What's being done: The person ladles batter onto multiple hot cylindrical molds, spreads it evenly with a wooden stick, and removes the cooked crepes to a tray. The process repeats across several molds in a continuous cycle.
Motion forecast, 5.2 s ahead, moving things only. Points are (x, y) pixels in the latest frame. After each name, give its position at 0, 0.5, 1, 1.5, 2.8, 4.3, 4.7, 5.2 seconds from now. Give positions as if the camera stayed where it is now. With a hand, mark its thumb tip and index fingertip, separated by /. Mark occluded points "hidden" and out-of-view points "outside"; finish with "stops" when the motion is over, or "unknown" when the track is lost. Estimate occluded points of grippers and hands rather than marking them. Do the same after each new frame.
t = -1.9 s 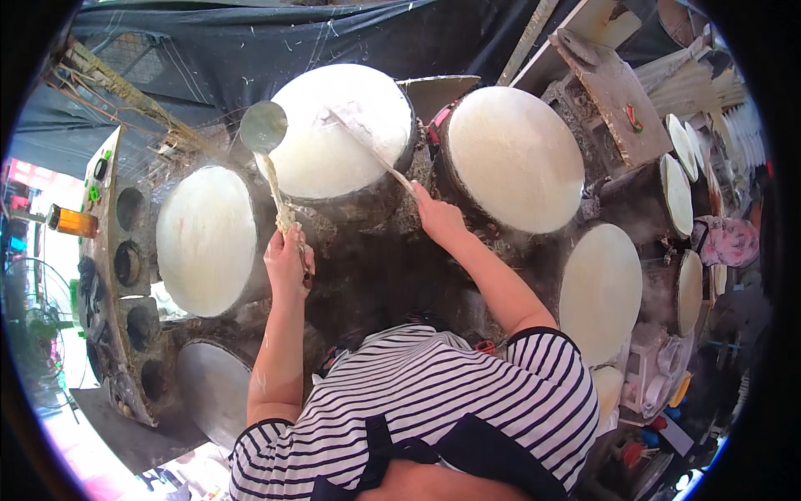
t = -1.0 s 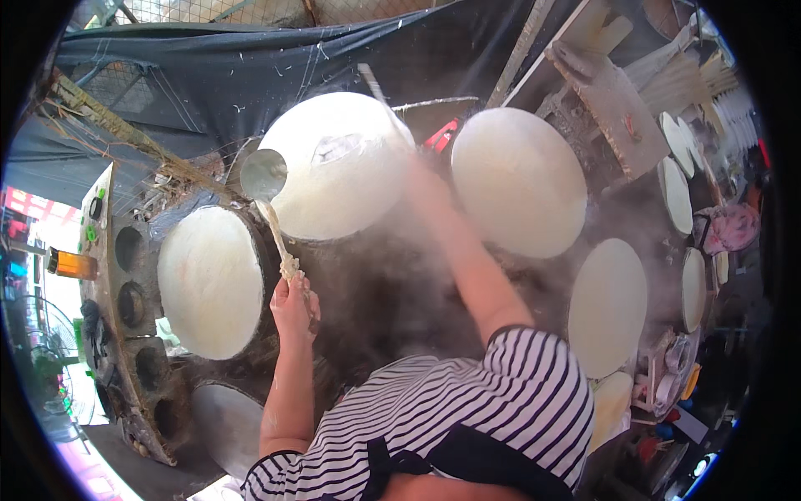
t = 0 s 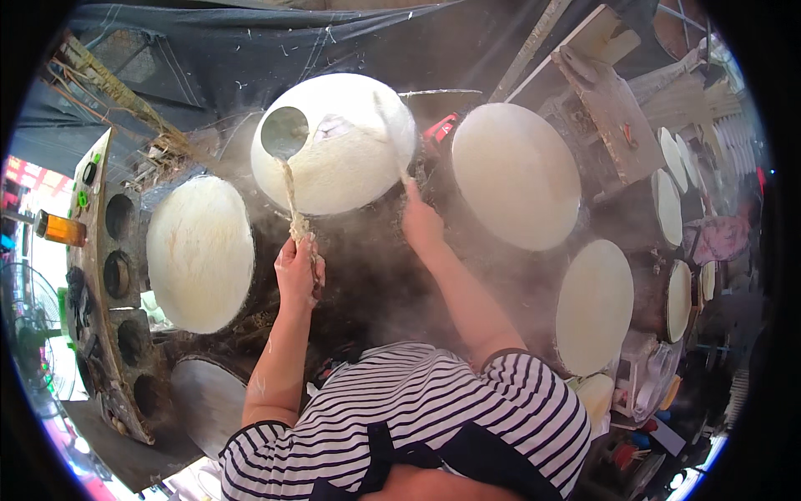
metal ladle: (289, 182) (275, 193) (292, 156) (264, 190) (244, 263) outside outside outside
long spreader stick with wooden handle: (394, 144) (362, 137) (370, 193) (365, 162) (337, 149) outside stops
large round cooked crepe: (200, 254) (200, 254) (200, 254) (200, 254) (200, 254) (197, 243) (202, 191) (281, 174)
left hand: (309, 236)/(312, 245) (298, 238)/(302, 245) (302, 202)/(289, 190) (251, 202)/(250, 208) (250, 308)/(263, 315) outside stops
right hand: (408, 199)/(408, 177) (396, 178)/(386, 158) (373, 234)/(379, 213) (364, 201)/(364, 187) (402, 164)/(392, 152) (165, 287)/(167, 282) (194, 155)/(198, 149) (296, 128)/(307, 110)

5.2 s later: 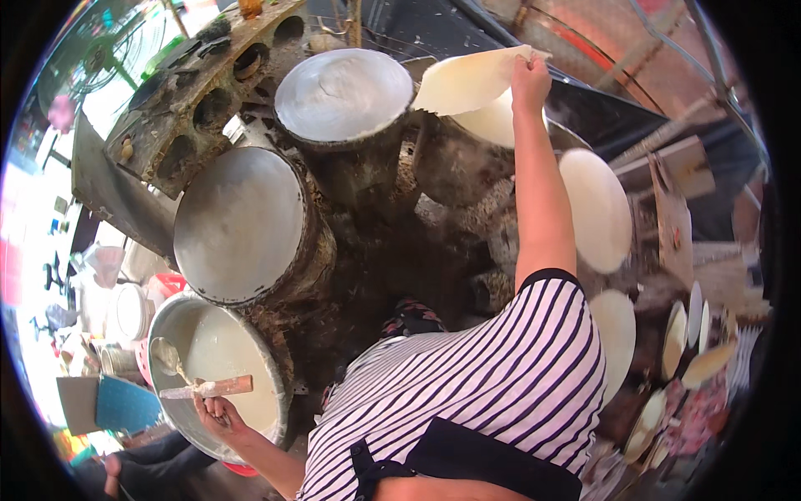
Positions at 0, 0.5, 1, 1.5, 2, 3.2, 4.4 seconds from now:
metal ladle: (184, 377) (186, 380) (242, 412) (246, 420) (215, 412) (220, 378) (216, 397)
long spreader stick with wooden handle: (206, 388) (199, 386) (234, 423) (254, 419) (223, 422) (220, 403) (234, 413)
large round cooked crepe: (476, 83) (606, 338) (515, 472) (507, 465) (531, 468) stops
left hand: (193, 394)/(196, 382) (207, 391)/(211, 384) (247, 417)/(252, 415) (240, 426)/(242, 428) (212, 422)/(213, 426) (212, 402)/(216, 392) (222, 417)/(223, 405)
right hand: (523, 59)/(527, 59) (662, 364)/(669, 352) outside outside (482, 420)/(482, 415) (505, 345)/(500, 338) (399, 157)/(401, 136)

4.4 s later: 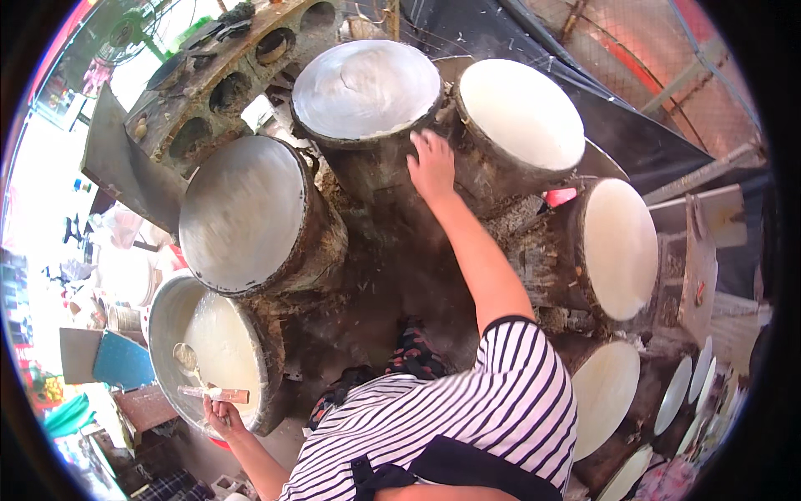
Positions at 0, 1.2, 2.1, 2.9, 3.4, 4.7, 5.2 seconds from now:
metal ladle: (198, 376) (199, 376) (217, 396) (228, 386) (228, 377) (192, 390) (161, 270)
long spreader stick with wooden handle: (213, 393) (218, 393) (238, 412) (244, 368) (229, 339) (193, 275) (289, 193)
left hand: (201, 395)/(204, 385) (209, 401)/(212, 402) (226, 417)/(226, 414) (241, 389)/(247, 383) (244, 374)/(250, 376) (203, 400)/(209, 404) (170, 312)/(178, 324)
right hand: (415, 161)/(419, 139) (427, 64)/(435, 66) (433, 44)/(440, 43) (256, 360)/(261, 361) (243, 320)/(246, 317) (216, 260)/(197, 261) (320, 231)/(318, 235)

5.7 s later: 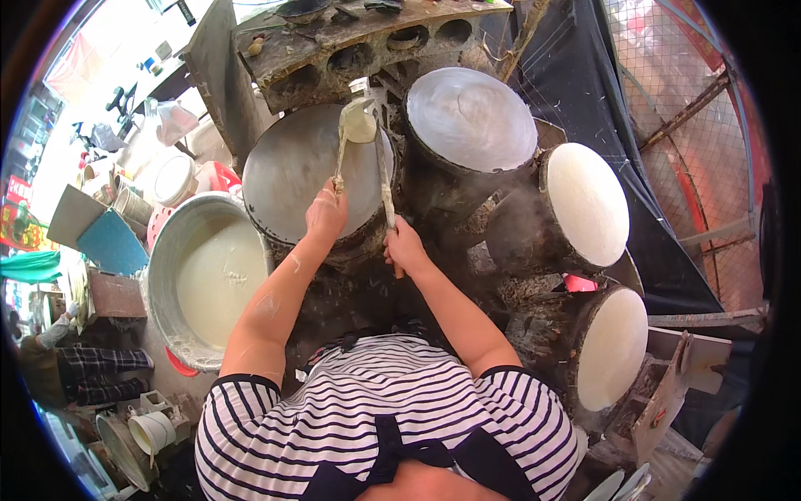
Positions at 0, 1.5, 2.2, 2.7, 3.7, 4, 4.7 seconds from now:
metal ladle: (344, 148) (232, 170) (205, 220) (211, 242) (213, 272) (212, 271) (214, 327)
long spreader stick with wooden handle: (386, 188) (352, 154) (347, 144) (328, 144) (311, 180) (304, 153) (315, 176)
left hand: (342, 191)/(333, 182) (266, 215)/(264, 209) (238, 249)/(241, 253) (244, 266)/(249, 271) (248, 289)/(252, 293) (247, 291)/(252, 296) (250, 340)/(255, 344)
right hand: (392, 232)/(387, 222) (365, 191)/(367, 178) (358, 176)/(357, 161) (351, 171)/(345, 158) (360, 181)/(345, 176) (352, 157)/(336, 152) (372, 147)/(363, 149)

